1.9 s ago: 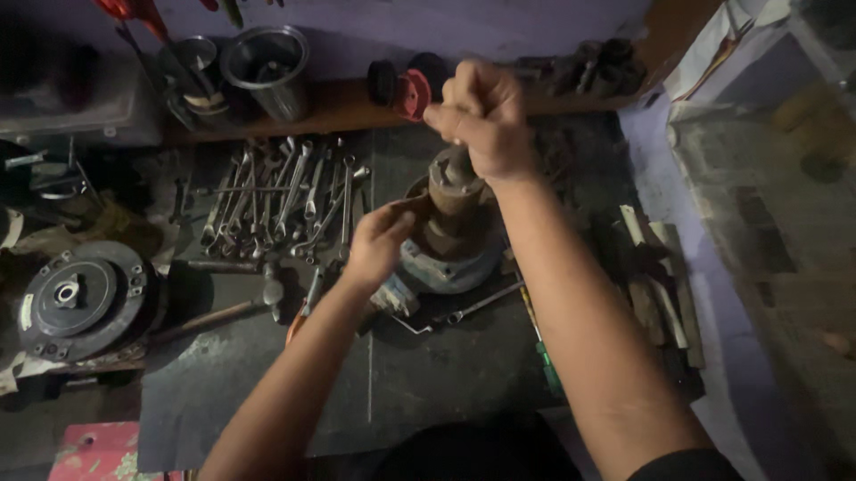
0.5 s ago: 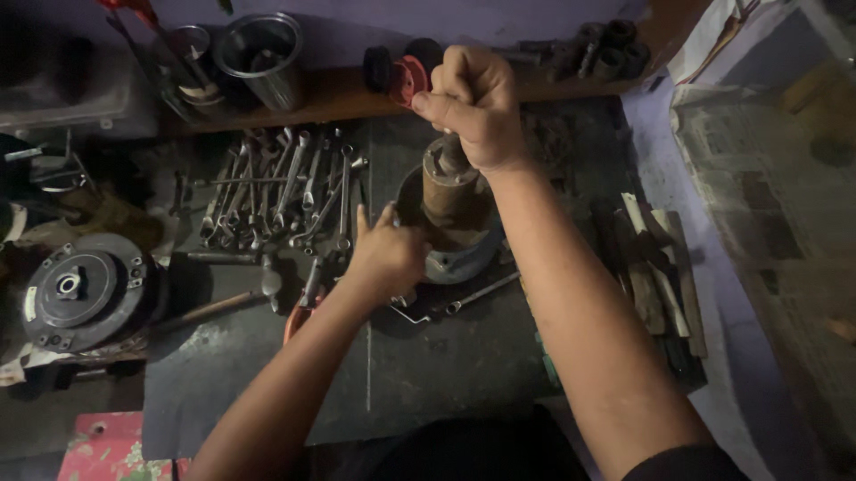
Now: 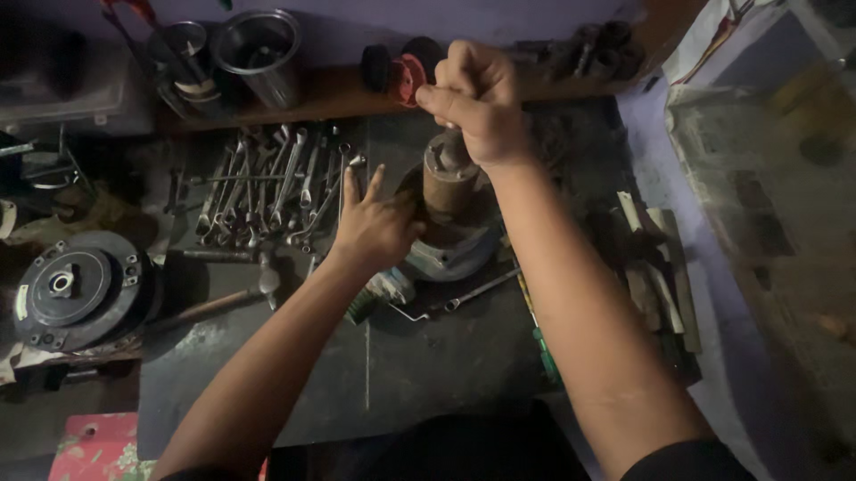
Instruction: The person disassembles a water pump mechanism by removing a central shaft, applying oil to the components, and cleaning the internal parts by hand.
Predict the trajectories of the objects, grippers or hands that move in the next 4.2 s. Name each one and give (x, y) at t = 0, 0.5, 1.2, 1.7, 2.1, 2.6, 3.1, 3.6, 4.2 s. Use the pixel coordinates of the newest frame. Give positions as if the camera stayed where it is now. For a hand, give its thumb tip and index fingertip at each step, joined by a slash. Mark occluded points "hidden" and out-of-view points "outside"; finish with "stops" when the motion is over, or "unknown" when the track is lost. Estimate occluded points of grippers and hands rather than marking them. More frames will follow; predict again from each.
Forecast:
brown piece of sandpaper: (415, 214) (456, 236) (455, 231) (426, 232) (425, 229) (423, 226) (421, 218) (419, 210) hidden
left hand: (418, 227)/(411, 200) (493, 256)/(478, 225) (468, 238)/(469, 237) (410, 248)/(410, 244) (487, 246)/(484, 245) (399, 238)/(408, 235) (499, 238)/(493, 235) (394, 216)/(410, 210) (463, 256)/(472, 241)

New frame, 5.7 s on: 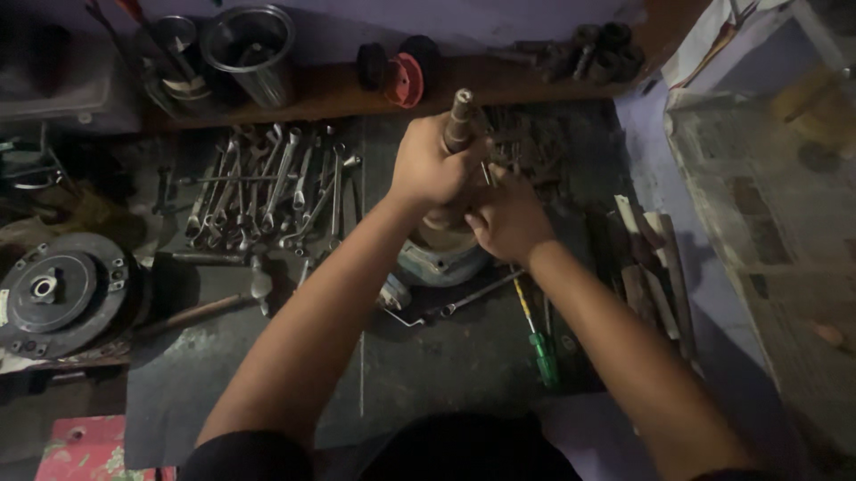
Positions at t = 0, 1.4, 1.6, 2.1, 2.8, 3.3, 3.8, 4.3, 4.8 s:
brown piece of sandpaper: (476, 200) (474, 219) (495, 202) (467, 216) (475, 212) (476, 214) (481, 209) (487, 203) (491, 203)
left hand: (486, 143)/(477, 140) (486, 144)/(475, 138) (485, 146)/(471, 144) (484, 146)/(470, 142) (484, 147)/(470, 142) (478, 150)/(469, 141) (482, 149)/(466, 139) (483, 154)/(467, 156) (486, 157)/(471, 154)
right hand: (471, 216)/(468, 201) (482, 246)/(457, 231) (507, 206)/(485, 194) (472, 243)/(456, 228) (478, 233)/(458, 230) (463, 223)/(464, 201) (466, 182)/(467, 171) (471, 217)/(473, 218) (500, 206)/(500, 189)

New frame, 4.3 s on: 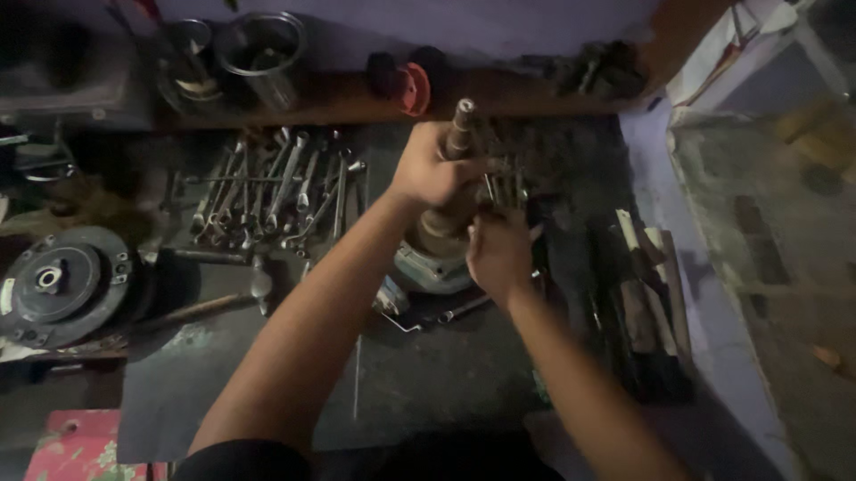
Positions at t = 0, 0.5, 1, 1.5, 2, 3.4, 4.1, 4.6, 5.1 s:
brown piece of sandpaper: (490, 214) (494, 213) (483, 205) (482, 213) (476, 230) (476, 169) (422, 180) (427, 199) (425, 240)
left hand: (487, 166)/(472, 166) (489, 168)/(475, 165) (490, 171)/(482, 167) (487, 170)/(477, 163) (488, 169)/(475, 168) (436, 160)/(410, 127) (417, 182)/(410, 171) (425, 208)/(436, 200) (409, 237)/(416, 229)
right hand: (474, 227)/(476, 228) (503, 216)/(503, 200) (478, 225)/(481, 208) (460, 260)/(475, 205) (472, 254)/(464, 246) (485, 176)/(495, 154) (483, 86)/(469, 110) (472, 94)/(468, 127) (473, 97)/(474, 131)

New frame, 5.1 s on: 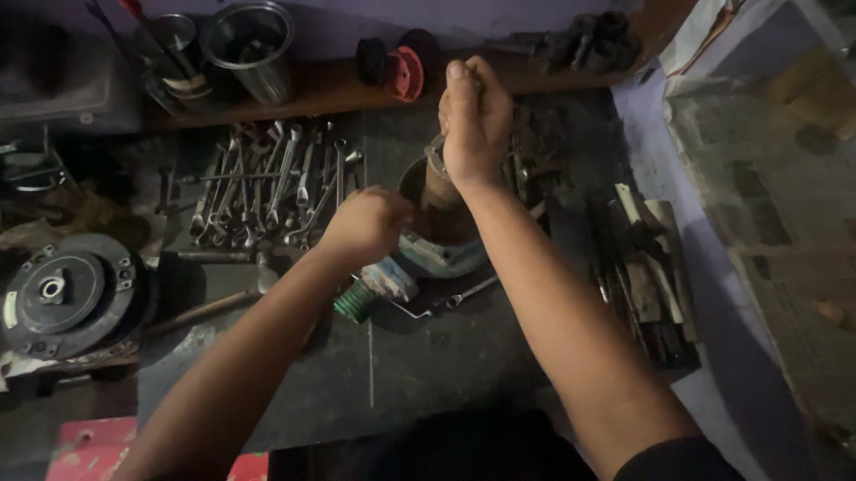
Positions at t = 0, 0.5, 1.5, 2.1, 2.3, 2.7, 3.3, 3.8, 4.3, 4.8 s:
brown piece of sandpaper: (419, 222) (419, 200) (485, 177) (480, 185) (484, 187) (476, 187) (471, 184) (467, 182) hidden hidden
left hand: (402, 220)/(410, 212) (404, 211)/(412, 187) (473, 129)/(469, 129) (471, 139)/(466, 133) (471, 138)/(467, 130) (472, 139)/(472, 130) (473, 145)/(467, 132) (474, 142)/(464, 125) (472, 144)/(462, 108) (492, 110)/(486, 121)
right hand: (455, 70)/(459, 106) (450, 67)/(451, 98) (479, 180)/(479, 163) (467, 195)/(478, 161) (468, 200)/(480, 162) (458, 197)/(463, 160) (427, 225)/(461, 158) (435, 219)/(455, 154) (433, 221)/(456, 161) (452, 214)/(462, 130)

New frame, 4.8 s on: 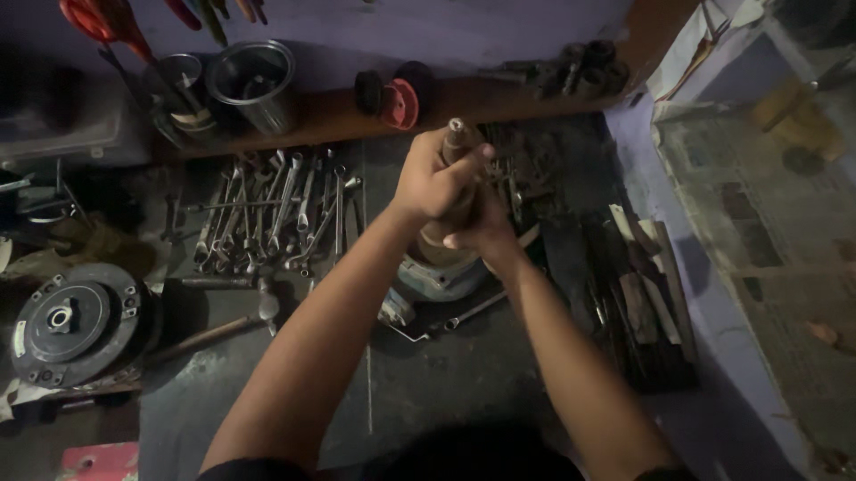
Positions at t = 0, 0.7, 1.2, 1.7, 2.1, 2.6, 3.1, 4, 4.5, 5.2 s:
brown piece of sandpaper: hidden (487, 197) (484, 202) (482, 206) (491, 200) (485, 210) (503, 154) (493, 212) hidden hidden
left hand: (485, 151)/(479, 161) (486, 168)/(471, 164) (476, 168)/(472, 163) (484, 169)/(475, 166) (475, 167)/(472, 164) (477, 165)/(475, 153) (480, 166)/(479, 139) (481, 176)/(486, 162) (488, 174)/(480, 169) (489, 175)/(473, 173)
right hand: (449, 244)/(457, 165) (471, 211)/(471, 171) (471, 230)/(475, 176) (467, 213)/(473, 167) (483, 210)/(485, 167) (472, 234)/(474, 179) (491, 186)/(490, 189) (484, 231)/(494, 196) unknown

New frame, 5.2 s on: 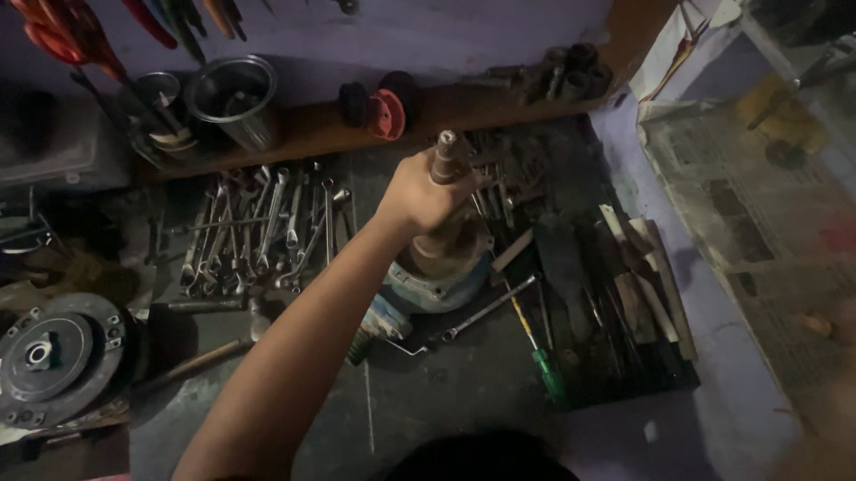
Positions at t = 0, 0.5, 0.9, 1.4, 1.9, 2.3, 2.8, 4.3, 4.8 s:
small oil bottle with red nozzle: hidden (509, 210) (522, 192) (523, 200) (523, 194) (520, 180) (519, 173) (461, 197) (458, 193)
left hand: (479, 179)/(463, 178) (484, 168)/(455, 178) (480, 167)/(453, 172) (478, 165)/(457, 171) (472, 162)/(451, 169) (471, 159)/(445, 171) (477, 163)/(451, 172) (396, 239)/(405, 249) (402, 240)/(410, 249)
right hand: (726, 286)/(761, 256) (516, 218)/(529, 186) (535, 193)/(547, 169) (530, 204)/(548, 180) (519, 212)/(541, 171) (518, 191)/(535, 158) (525, 162)/(538, 154) (449, 207)/(450, 195) (449, 201)/(446, 192)

